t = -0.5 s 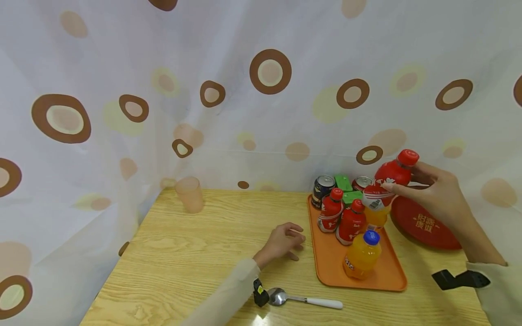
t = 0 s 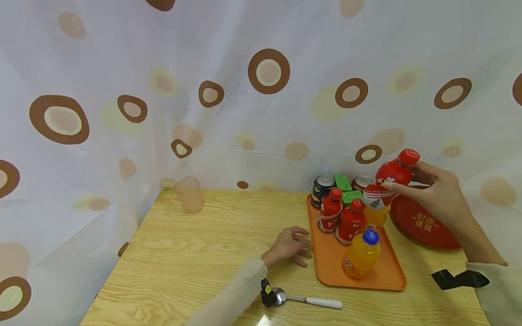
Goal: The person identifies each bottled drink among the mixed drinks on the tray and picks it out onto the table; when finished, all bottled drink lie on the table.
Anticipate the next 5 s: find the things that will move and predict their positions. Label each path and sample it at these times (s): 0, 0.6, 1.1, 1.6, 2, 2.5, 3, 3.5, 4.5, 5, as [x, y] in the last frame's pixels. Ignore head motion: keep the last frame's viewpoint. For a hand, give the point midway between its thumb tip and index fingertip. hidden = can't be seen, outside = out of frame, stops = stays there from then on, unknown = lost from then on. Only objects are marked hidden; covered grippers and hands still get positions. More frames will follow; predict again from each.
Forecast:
wide red drink bottle: [392, 177] [391, 178] [393, 180] [394, 185] [391, 192] [390, 201] [394, 198] [397, 192] [382, 223] [379, 227]
right hand: [394, 175] [394, 175] [395, 176] [398, 181] [394, 188] [395, 196] [400, 193] [403, 187] [384, 219] [379, 224]

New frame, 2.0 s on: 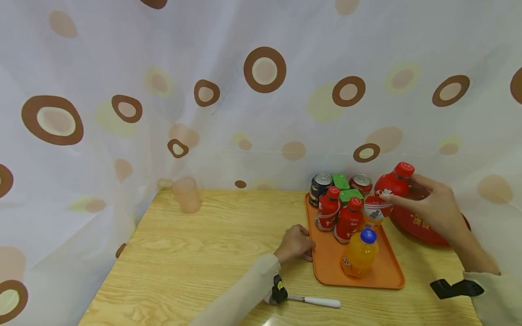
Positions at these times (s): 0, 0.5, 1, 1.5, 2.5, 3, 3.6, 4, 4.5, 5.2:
wide red drink bottle: [389, 191] [387, 200] [392, 196] [394, 191] [380, 222] [377, 226] stops
left hand: [317, 238] [317, 238] [317, 239] [313, 238] [312, 237] [313, 239] [314, 232] [319, 211] [331, 203] [328, 204]
right hand: [392, 186] [393, 195] [398, 191] [400, 186] [382, 218] [377, 223] [376, 225] [385, 228] unknown

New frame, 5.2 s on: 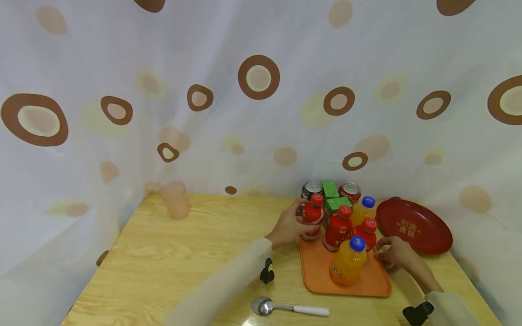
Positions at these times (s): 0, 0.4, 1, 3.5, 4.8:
slim red drink bottle: [312, 216] [283, 206] [245, 193] [230, 193] [230, 193]
left hand: [318, 211] [289, 201] [252, 190] [285, 203] [358, 250]

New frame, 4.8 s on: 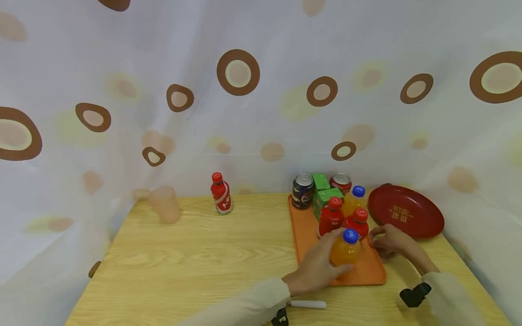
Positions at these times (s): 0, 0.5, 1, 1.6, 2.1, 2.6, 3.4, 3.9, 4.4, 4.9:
orange soda bottle with blue cap: [345, 252] [334, 258] [284, 216] [248, 192] stops
left hand: [352, 242] [342, 246] [292, 204] [256, 182] [256, 180] [256, 180] [260, 171] [293, 190] [318, 200] [339, 209]

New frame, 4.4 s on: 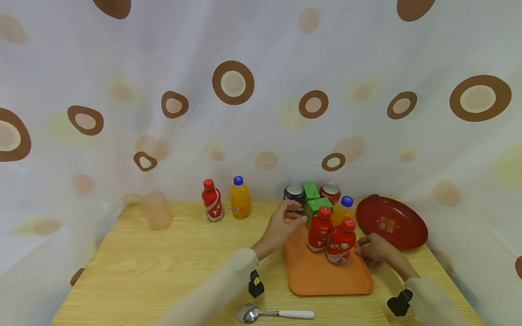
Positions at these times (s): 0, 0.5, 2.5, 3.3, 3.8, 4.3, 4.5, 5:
slim red drink bottle: [320, 229] [320, 228] [235, 204] [209, 214] stops
left hand: [308, 208] [328, 218] [242, 198] [216, 206] [217, 206] [215, 208] [221, 213] [250, 218]

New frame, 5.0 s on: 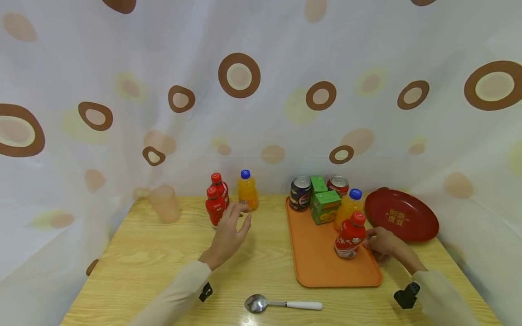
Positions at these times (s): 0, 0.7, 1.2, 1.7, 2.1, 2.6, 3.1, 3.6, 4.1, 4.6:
wide red drink bottle: [351, 235] [351, 235] [351, 235] [351, 235] [351, 235] [352, 234] [351, 235] [330, 237] [284, 222] [250, 209]
left hand: [258, 212] [287, 217] [313, 220] [331, 228] [347, 230] [353, 223] [356, 227] [335, 226] [290, 211] [257, 200]

